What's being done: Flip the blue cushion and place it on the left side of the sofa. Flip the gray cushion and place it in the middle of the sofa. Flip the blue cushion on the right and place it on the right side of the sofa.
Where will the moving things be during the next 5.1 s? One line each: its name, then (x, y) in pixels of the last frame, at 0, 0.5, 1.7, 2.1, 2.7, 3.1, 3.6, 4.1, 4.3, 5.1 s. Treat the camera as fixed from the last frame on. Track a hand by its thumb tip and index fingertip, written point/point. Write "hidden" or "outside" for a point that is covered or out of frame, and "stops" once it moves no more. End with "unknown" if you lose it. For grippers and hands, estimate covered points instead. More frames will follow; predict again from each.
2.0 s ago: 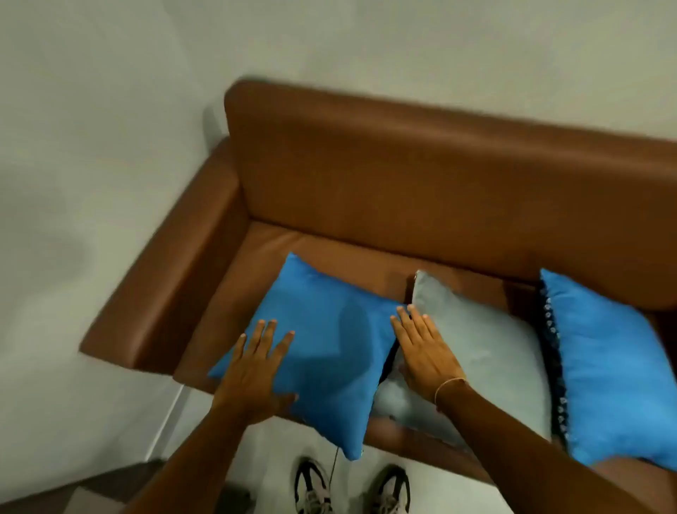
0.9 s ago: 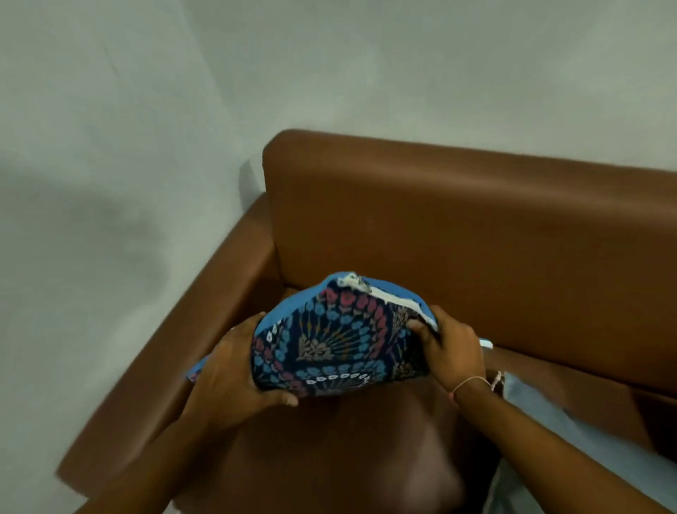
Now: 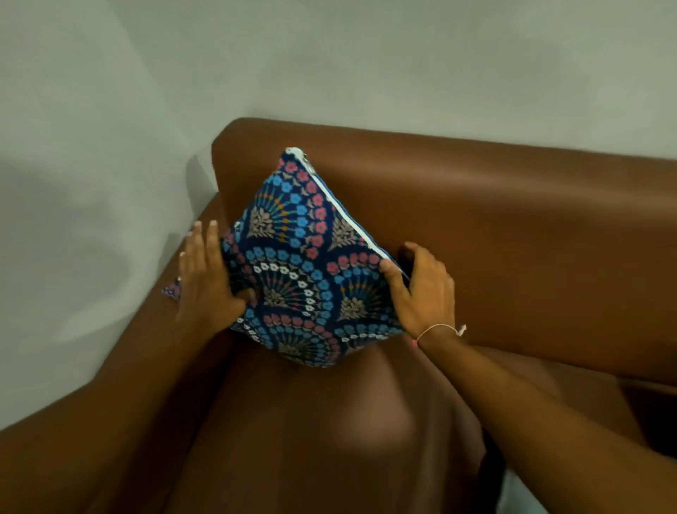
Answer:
gray cushion with cream floral side: (518, 496) outside (660, 389) (573, 324) (592, 337) stops
left hand: (256, 288)/(212, 225) outside (606, 444)/(539, 316) (527, 344)/(488, 274) (604, 433)/(605, 360) outside outside outside outside outside
right hand: (386, 260)/(404, 248) outside outside (654, 276)/(654, 285) outside outside outside outside outside outside

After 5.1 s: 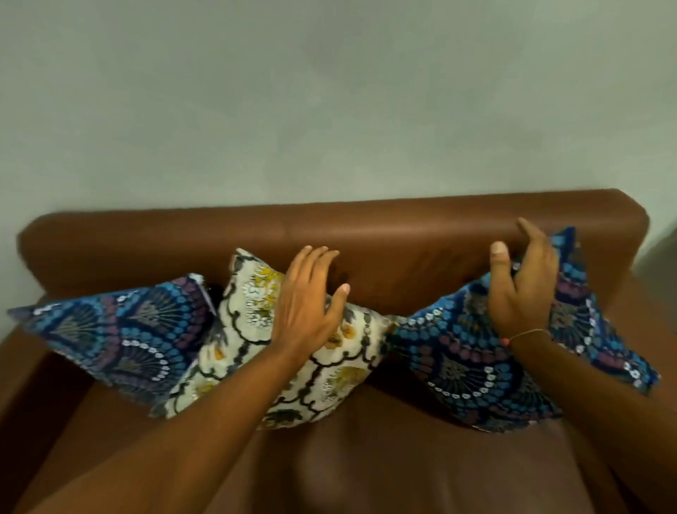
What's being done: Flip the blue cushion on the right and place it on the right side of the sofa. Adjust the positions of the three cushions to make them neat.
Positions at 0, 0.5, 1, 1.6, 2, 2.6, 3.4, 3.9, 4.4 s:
blue cushion with fan pattern: (132, 339) (206, 337) (220, 332) (170, 328) (131, 334) stops
gray cushion with cream floral side: (286, 350) (286, 350) (286, 350) (286, 350) (286, 350) (289, 323) (276, 342) stops
blue cushion with fan pattern: (513, 344) (513, 344) (513, 344) (513, 344) (513, 344) (513, 344) (513, 344) (512, 337) (522, 331)
left hand: (344, 282)/(334, 252) (128, 341)/(110, 278) (120, 349)/(101, 290) (70, 339)/(48, 293) (136, 340)/(114, 298) (244, 351)/(232, 304) (374, 378)/(365, 312) (475, 367)/(441, 296) (481, 364)/(449, 287)
right hand: (502, 245)/(521, 223) (130, 314)/(179, 278) (130, 323)/(173, 306) (60, 310)/(107, 271) (166, 258)/(192, 216) (330, 327)/(348, 308) (466, 296)/(521, 252) (566, 388)/(592, 328) (582, 364)/(608, 319)

